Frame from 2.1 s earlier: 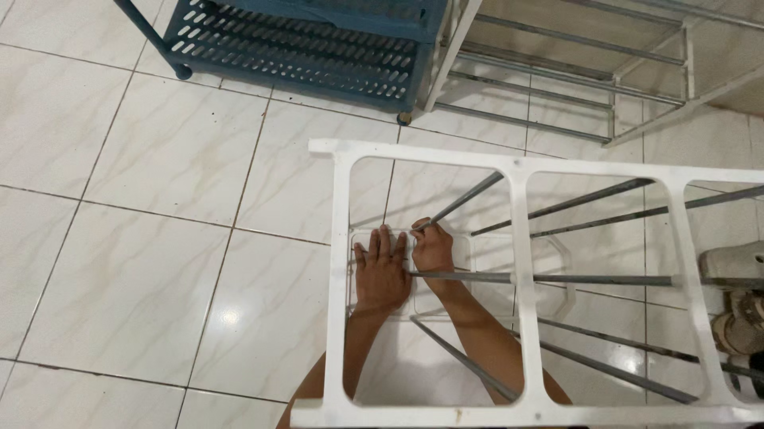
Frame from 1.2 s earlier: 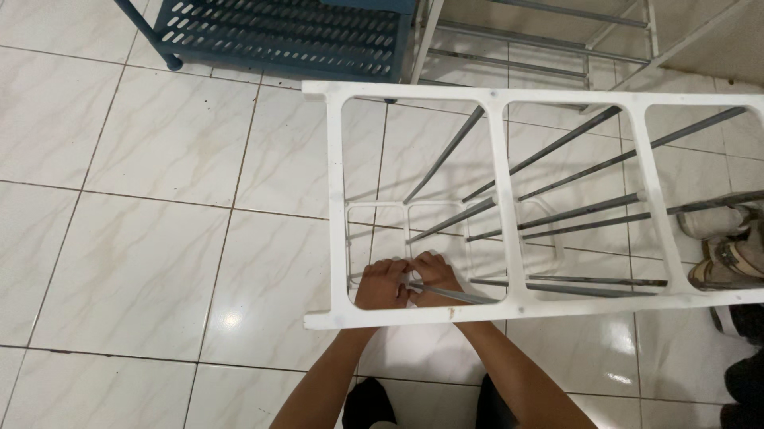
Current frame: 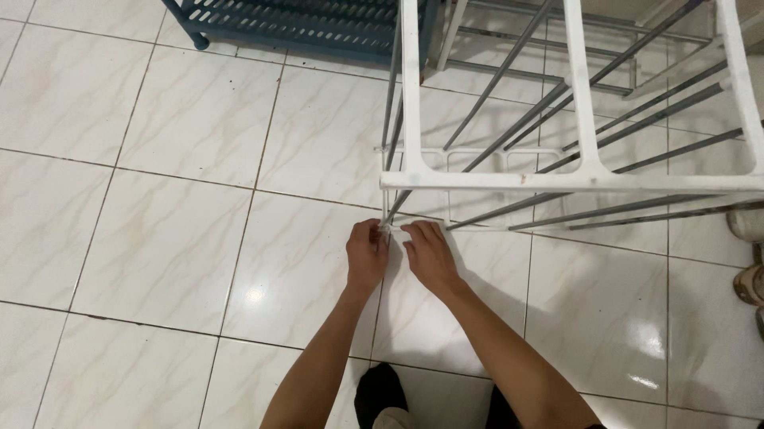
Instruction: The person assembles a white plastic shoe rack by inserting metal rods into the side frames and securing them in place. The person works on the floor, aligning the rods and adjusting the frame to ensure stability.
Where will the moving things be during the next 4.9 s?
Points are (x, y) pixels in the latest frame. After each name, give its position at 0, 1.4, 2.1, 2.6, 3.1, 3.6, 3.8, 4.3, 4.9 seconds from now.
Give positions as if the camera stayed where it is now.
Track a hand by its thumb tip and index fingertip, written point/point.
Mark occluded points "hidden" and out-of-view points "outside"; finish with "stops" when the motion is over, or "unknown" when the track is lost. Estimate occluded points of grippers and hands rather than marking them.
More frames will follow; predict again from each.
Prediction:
white plastic shoe rack with metal rods: (537, 131) (541, 128) (541, 132) (537, 132) (539, 132) (549, 153) (552, 158) (560, 176) (554, 190)
left hand: (382, 236)/(378, 220) (383, 230)/(386, 224) (382, 228)/(385, 223) (387, 226)/(382, 225) (387, 225)/(383, 222) (386, 243)/(388, 231) (375, 215)/(371, 200) (395, 201)/(397, 198) (392, 216)/(394, 207)
right hand: (408, 245)/(405, 230) (399, 234)/(388, 226) (398, 232)/(386, 225) (398, 232)/(389, 229) (398, 231)/(389, 227) (398, 247)/(394, 240) (399, 228)/(402, 225) (398, 217)/(400, 206) (401, 215)/(402, 202)

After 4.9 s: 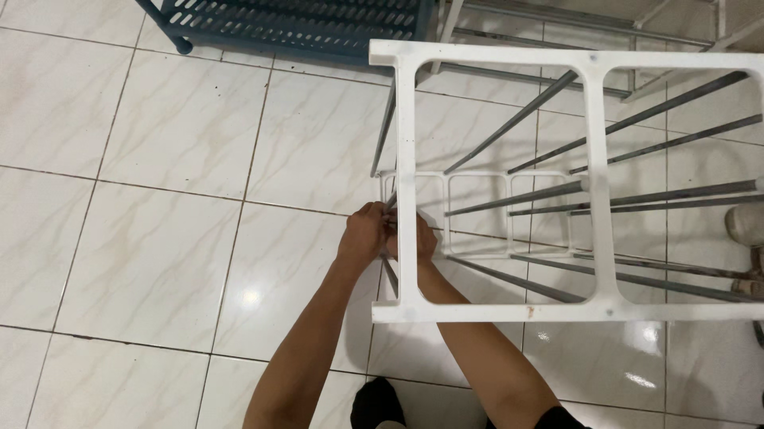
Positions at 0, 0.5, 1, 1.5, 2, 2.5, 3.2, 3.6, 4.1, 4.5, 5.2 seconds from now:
white plastic shoe rack with metal rods: (549, 197) (545, 189) (550, 188) (545, 189) (552, 207) (558, 223) (563, 236) (556, 235) (552, 229) (555, 229) (559, 195)
left hand: (383, 223)/(384, 213) (389, 214)/(384, 208) (384, 212)/(382, 209) (382, 218)/(383, 212) (387, 242)/(384, 227) (376, 200)/(377, 181) (383, 191)/(383, 186) (390, 192)/(383, 194) (385, 189)/(381, 186) (386, 189)/(383, 187) (367, 271)/(378, 241)
right hand: (392, 220)/(393, 207) (394, 223)/(393, 207) (395, 230)/(390, 213) (399, 229)/(399, 223) (410, 230)/(408, 221) (392, 216)/(393, 197) (384, 217)/(387, 193) (385, 215)/(388, 198) (390, 208)/(385, 195) (394, 217)/(393, 200) (400, 274)/(398, 264)

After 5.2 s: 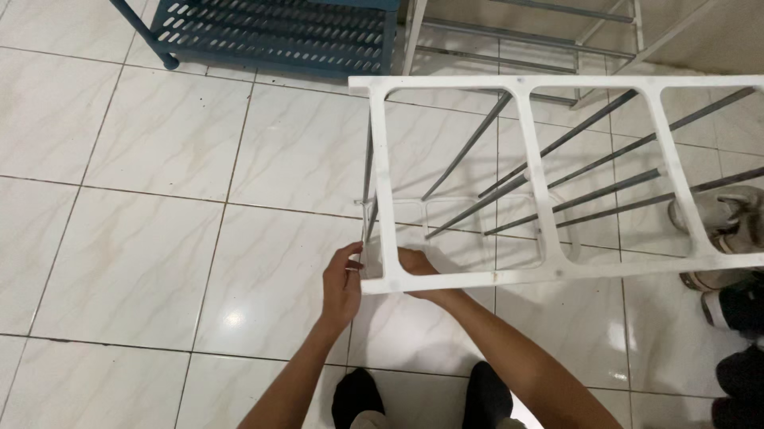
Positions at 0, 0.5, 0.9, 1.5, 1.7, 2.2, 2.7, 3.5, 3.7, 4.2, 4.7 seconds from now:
white plastic shoe rack with metal rods: (525, 197) (545, 170) (563, 150) (577, 141) (579, 137) (593, 104) (585, 91) (535, 110) (551, 117) (569, 121) (562, 118)
left hand: (351, 273)/(361, 243) (402, 269)/(400, 266) (394, 220)/(387, 220) (478, 224)/(470, 207) (495, 218)/(479, 213) (511, 197)/(501, 207) (497, 195)/(498, 217) (476, 223)/(456, 230) (482, 227)/(465, 229) (396, 187)/(395, 181) (398, 185)/(394, 188)
right hand: (383, 276)/(381, 268) (450, 295)/(464, 292) (516, 262)/(527, 264) (534, 227)/(532, 227) (543, 222)/(541, 226) (622, 179)/(607, 167) (593, 169)/(585, 159) (526, 187)/(517, 181) (540, 192)/(534, 187) (484, 198)/(487, 181) (458, 185)/(459, 188)

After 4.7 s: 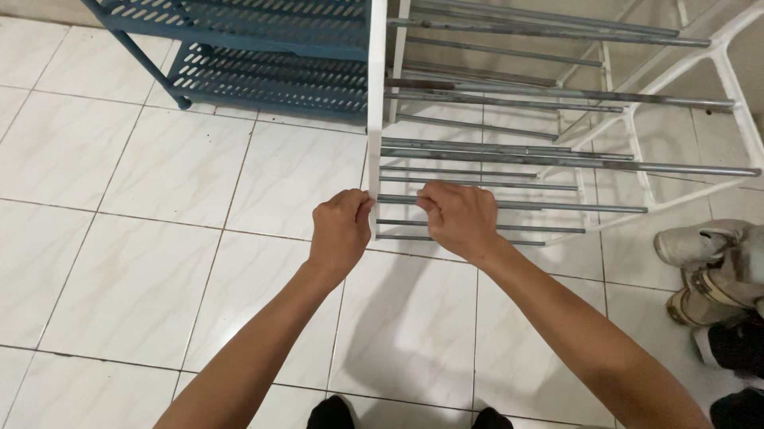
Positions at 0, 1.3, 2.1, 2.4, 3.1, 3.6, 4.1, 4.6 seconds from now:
white plastic shoe rack with metal rods: (507, 137) (499, 143) (505, 147) (511, 153) (519, 160) (507, 141) (511, 142) (512, 134)
left hand: (368, 199)/(364, 202) (369, 223)/(366, 224) (364, 241)/(362, 229) (367, 243)/(367, 232) (368, 239)/(369, 236) (366, 227)/(361, 210) (376, 199)/(371, 193) (373, 191)/(370, 193)
right hand: (422, 198)/(424, 202) (411, 222)/(417, 228) (413, 256)/(414, 246) (412, 243)/(412, 236) (406, 237)/(411, 239) (408, 255)/(406, 251) (435, 203)/(439, 196) (439, 197)/(444, 199)

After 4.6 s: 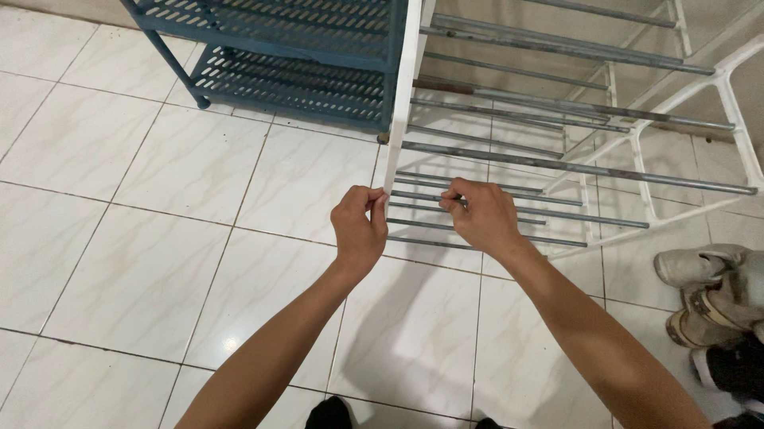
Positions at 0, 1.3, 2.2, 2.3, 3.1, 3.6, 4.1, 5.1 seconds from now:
white plastic shoe rack with metal rods: (516, 145) (537, 140) (519, 167) (519, 167) (492, 134) (480, 132) (474, 137) (445, 135)
left hand: (382, 193)/(380, 195) (401, 149)/(396, 134) (492, 143)/(503, 107) (527, 152)/(541, 116) (601, 163)/(562, 162) (586, 175)/(551, 174) (580, 180)/(556, 173) (521, 215)/(498, 218)
right hand: (445, 202)/(449, 205) (455, 152)/(460, 156) (542, 129)/(543, 107) (652, 129)/(669, 93) (663, 168)/(665, 159) (637, 181)/(636, 186) (638, 184)/(637, 185) (572, 225)/(581, 222)

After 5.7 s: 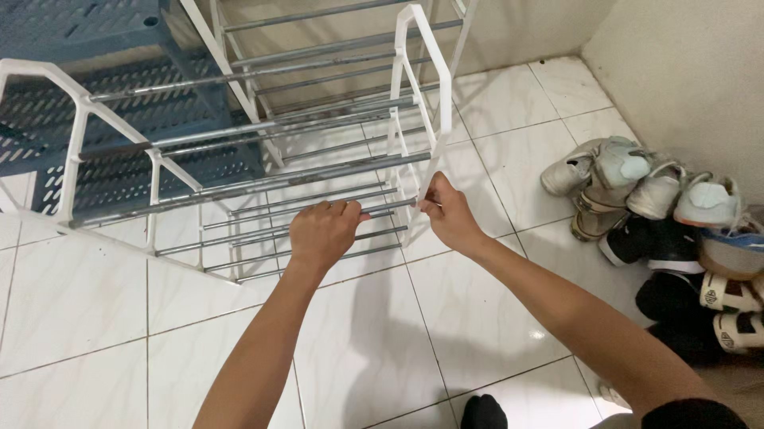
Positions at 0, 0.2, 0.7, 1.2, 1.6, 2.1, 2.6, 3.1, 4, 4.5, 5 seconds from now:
white plastic shoe rack with metal rods: (269, 167) (265, 167) (266, 163) (269, 173) (278, 175) (272, 189) (267, 186) (270, 200) (275, 227) (278, 216) (276, 223)
left hand: (368, 213)/(345, 222) (362, 217)/(351, 211) (367, 245)/(363, 238) (374, 235)/(363, 247) (375, 236)/(362, 242) (377, 244)/(360, 250) (367, 264)/(368, 249) (355, 280)/(353, 262) (370, 272)/(371, 269) (375, 266)/(373, 269) (375, 271)/(377, 266)
right hand: (423, 200)/(424, 191) (417, 206)/(427, 193) (415, 229)/(413, 219) (413, 231)/(413, 225) (416, 233)/(411, 230) (414, 232)/(410, 227) (412, 239)/(414, 227) (406, 255)/(405, 249) stops

